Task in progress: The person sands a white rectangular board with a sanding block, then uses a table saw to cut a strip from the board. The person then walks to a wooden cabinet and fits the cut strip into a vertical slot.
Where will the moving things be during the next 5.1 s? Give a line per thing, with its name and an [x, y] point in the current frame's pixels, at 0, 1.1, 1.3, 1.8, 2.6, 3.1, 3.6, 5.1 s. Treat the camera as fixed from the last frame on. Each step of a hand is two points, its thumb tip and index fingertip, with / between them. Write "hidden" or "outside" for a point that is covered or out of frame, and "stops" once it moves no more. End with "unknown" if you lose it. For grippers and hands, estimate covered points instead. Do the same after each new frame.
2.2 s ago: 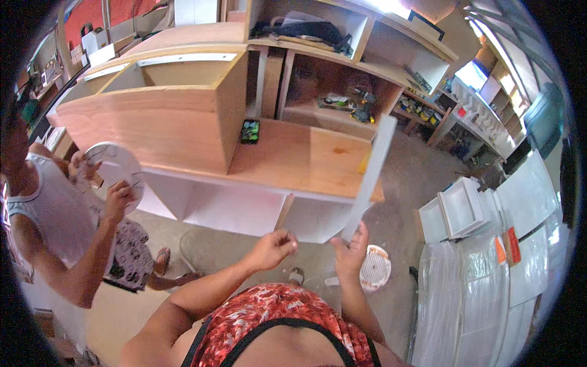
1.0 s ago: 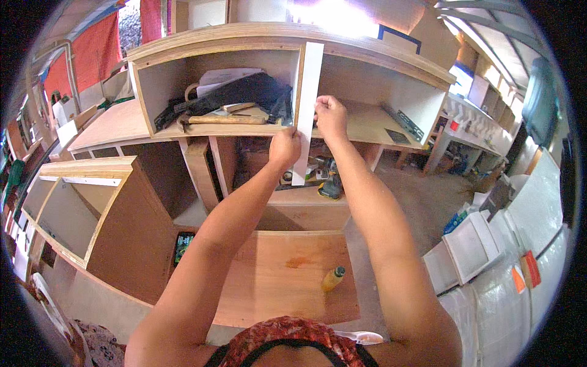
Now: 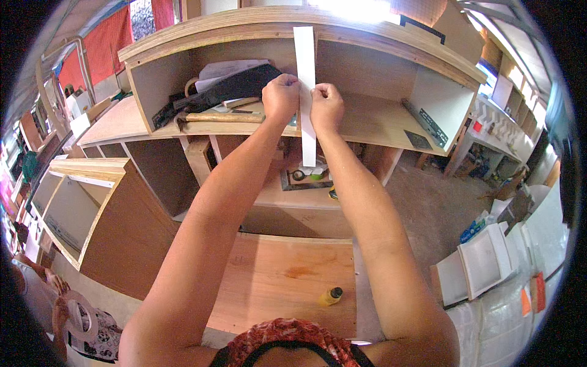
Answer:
left hand: [296, 82]/[294, 79] [300, 81]/[298, 79] [300, 80]/[298, 75] [304, 79]/[302, 71] [305, 81]/[301, 68] [300, 81]/[292, 61] [304, 79]/[301, 54] [301, 116]/[297, 115]
right hand: [315, 90]/[318, 88] [317, 85]/[319, 85] [318, 85]/[319, 85] [321, 85]/[325, 76] [318, 86]/[323, 73] [313, 86]/[319, 66] [318, 70]/[326, 49] [316, 90]/[319, 91]

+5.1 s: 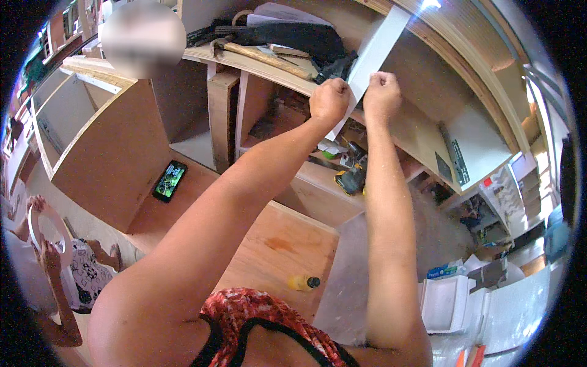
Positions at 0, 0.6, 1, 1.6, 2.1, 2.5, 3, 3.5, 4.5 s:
long white laminate strip: [364, 72] [360, 84] [381, 80] [373, 78] [362, 82] [356, 72] [370, 61] [368, 65] [362, 79]
left hand: [345, 89]/[341, 87] [346, 90]/[342, 88] [364, 101]/[363, 100] [357, 107]/[355, 104] [341, 102]/[338, 101] [350, 103]/[348, 100] [365, 95]/[373, 90] [338, 98]/[341, 89] [343, 100]/[341, 98]
right hand: [373, 72]/[375, 75] [356, 102]/[356, 104] [363, 105]/[363, 106] [369, 110]/[371, 108] [358, 105]/[359, 107] [361, 107]/[362, 111] [355, 105]/[358, 108] [355, 106]/[359, 107] [359, 100]/[360, 102]

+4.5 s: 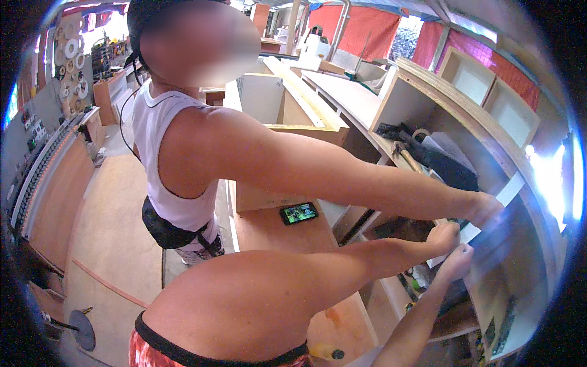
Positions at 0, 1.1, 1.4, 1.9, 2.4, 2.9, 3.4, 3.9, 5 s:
long white laminate strip: [474, 228] [476, 226] [476, 226] [476, 226] [476, 226] [476, 226] [471, 229] [469, 232] [315, 272]
left hand: [454, 239]/[453, 237] [254, 319]/[261, 317] [231, 309]/[236, 308] [199, 304]/[199, 299] [171, 284]/[170, 280] [161, 301]/[158, 297] [175, 304]/[175, 302] [175, 303]/[175, 301] [171, 331]/[172, 327]
right hand: [463, 246]/[464, 249] [416, 322]/[414, 324] [415, 327]/[414, 323] outside [281, 348]/[285, 343] [442, 255]/[442, 259] [436, 250]/[437, 249] [449, 242]/[450, 239] [355, 283]/[363, 266]

